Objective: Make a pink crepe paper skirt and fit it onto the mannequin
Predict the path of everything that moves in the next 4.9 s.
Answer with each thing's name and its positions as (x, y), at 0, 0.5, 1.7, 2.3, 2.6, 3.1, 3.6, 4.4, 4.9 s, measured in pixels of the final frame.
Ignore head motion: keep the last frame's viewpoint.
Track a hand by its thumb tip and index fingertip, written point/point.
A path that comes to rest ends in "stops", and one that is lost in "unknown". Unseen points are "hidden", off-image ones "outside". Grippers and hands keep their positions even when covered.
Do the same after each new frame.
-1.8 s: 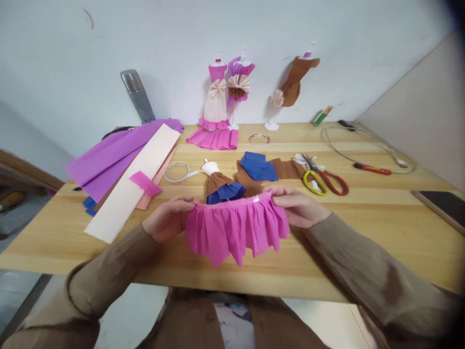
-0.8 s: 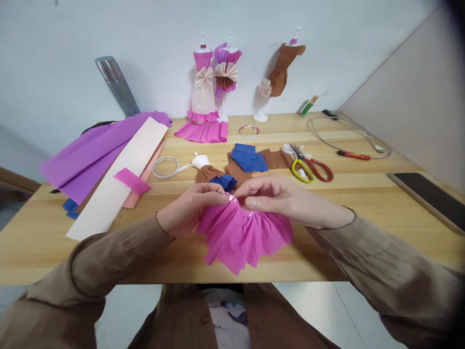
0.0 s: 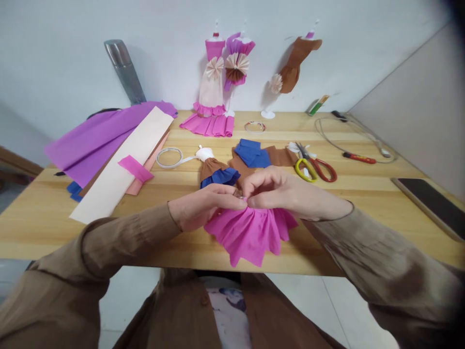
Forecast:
pink pleated crepe paper skirt: (249, 231) (252, 211) (239, 193) (234, 195) (234, 192) (237, 192) (239, 195) (237, 206) (236, 198)
left hand: (252, 207)/(236, 209) (240, 212)/(234, 206) (232, 187)/(238, 174) (228, 185)/(229, 180) (226, 189)/(225, 187) (225, 189)/(220, 197) (223, 190)/(224, 190) (203, 172)/(201, 182) (201, 172)/(213, 177)
right hand: (249, 206)/(252, 208) (256, 187)/(261, 188) (245, 157)/(253, 163) (241, 163)/(246, 168) (242, 163)/(246, 167) (245, 163)/(249, 167) (246, 166)/(253, 168) (237, 174)/(246, 178) (242, 166)/(249, 171)

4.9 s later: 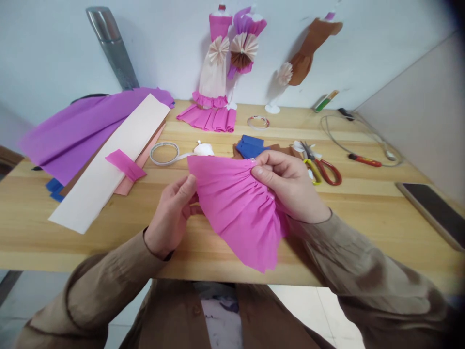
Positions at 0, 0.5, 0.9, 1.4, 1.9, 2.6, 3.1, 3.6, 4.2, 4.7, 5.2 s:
pink pleated crepe paper skirt: (240, 207) (239, 192) (240, 195) (242, 190) (240, 199) (246, 263) (251, 283) (257, 277) (270, 274) (248, 268) (239, 263)
left hand: (200, 176)/(214, 180) (243, 221)/(237, 219) (238, 217)/(235, 206) (251, 234)/(239, 229) (222, 263)/(184, 275) (236, 223)/(222, 233) (246, 237)/(233, 239) (245, 227)/(231, 228) (246, 222)/(229, 232) (235, 226)/(224, 230) (227, 228)/(215, 232)
right hand: (247, 169)/(255, 174) (258, 159)/(259, 166) (255, 160)/(260, 167) (259, 152)/(262, 160) (253, 162)/(257, 166) (229, 218)/(239, 220) (232, 235)/(244, 229) (235, 225)/(242, 224) (267, 198)/(239, 219) (256, 199)/(246, 212) (267, 222)/(265, 225)

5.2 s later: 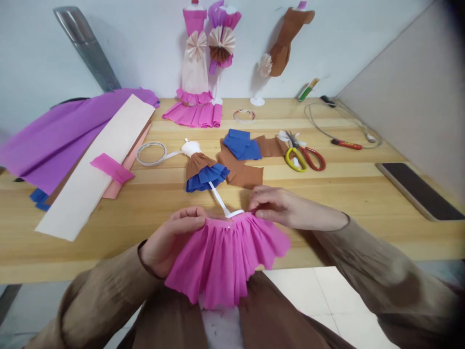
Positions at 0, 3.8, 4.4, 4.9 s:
pink pleated crepe paper skirt: (227, 254) hidden (205, 219) (213, 209)
small mannequin with brown and blue skirt: (201, 168) (201, 168) (201, 168) (196, 158)
right hand: (253, 212)/(252, 216) (224, 158)/(218, 157) (239, 206)/(228, 189) (239, 181)/(233, 174)

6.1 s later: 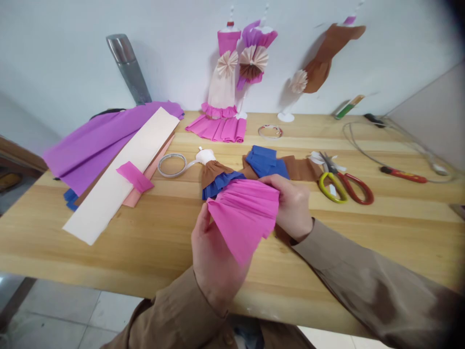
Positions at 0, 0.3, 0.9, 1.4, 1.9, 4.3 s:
pink pleated crepe paper skirt: (246, 213) (245, 223) (241, 223) (242, 212) (239, 214) (239, 216)
left hand: (219, 200)/(228, 199) (211, 206)/(220, 194) (210, 205)/(214, 189) (219, 202)/(222, 195) (212, 202)/(220, 196) (212, 214)/(216, 202)
right hand: (254, 190)/(255, 191) (253, 192)/(254, 192) (252, 195)/(252, 193) (252, 194)/(252, 192) (273, 178)/(263, 173) (216, 175)/(219, 179)

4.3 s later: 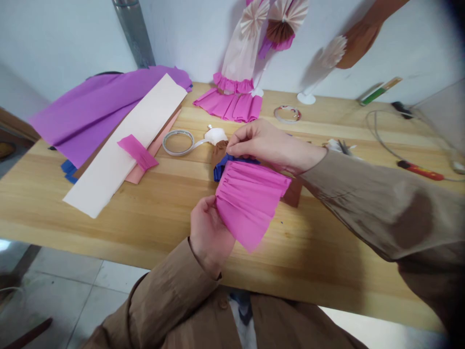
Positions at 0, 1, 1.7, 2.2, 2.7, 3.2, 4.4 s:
pink pleated crepe paper skirt: (251, 199) (250, 200) (248, 201) (259, 210) (259, 212) (262, 204) (259, 220)
left hand: (221, 195)/(226, 183) (218, 182)/(231, 172) (222, 182)/(238, 172) (230, 192)/(227, 179) (227, 196)/(229, 189) (231, 196)/(231, 181) (229, 193)/(229, 182)
right hand: (228, 154)/(233, 158) (230, 148)/(235, 151) (269, 166)/(265, 170) (252, 157)/(245, 162) (247, 157)/(241, 162) (244, 158)/(243, 159) (234, 186)/(239, 194)

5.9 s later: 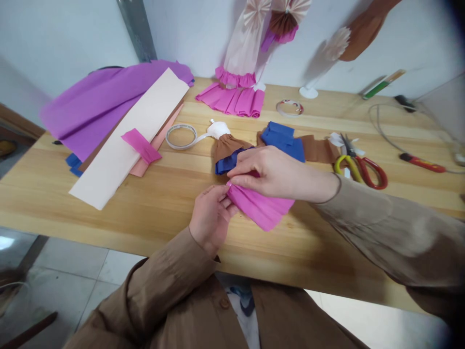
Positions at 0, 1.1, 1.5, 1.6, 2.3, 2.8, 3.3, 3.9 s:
pink pleated crepe paper skirt: (262, 206) (262, 192) (258, 186) (257, 184) (253, 177) (256, 174) stops
right hand: (233, 178)/(231, 185) (264, 268)/(245, 220) (238, 239)/(228, 192) (233, 234)/(224, 188) (226, 215)/(220, 180) (237, 211)/(227, 176) (240, 208)/(227, 175) (236, 213)/(232, 171)

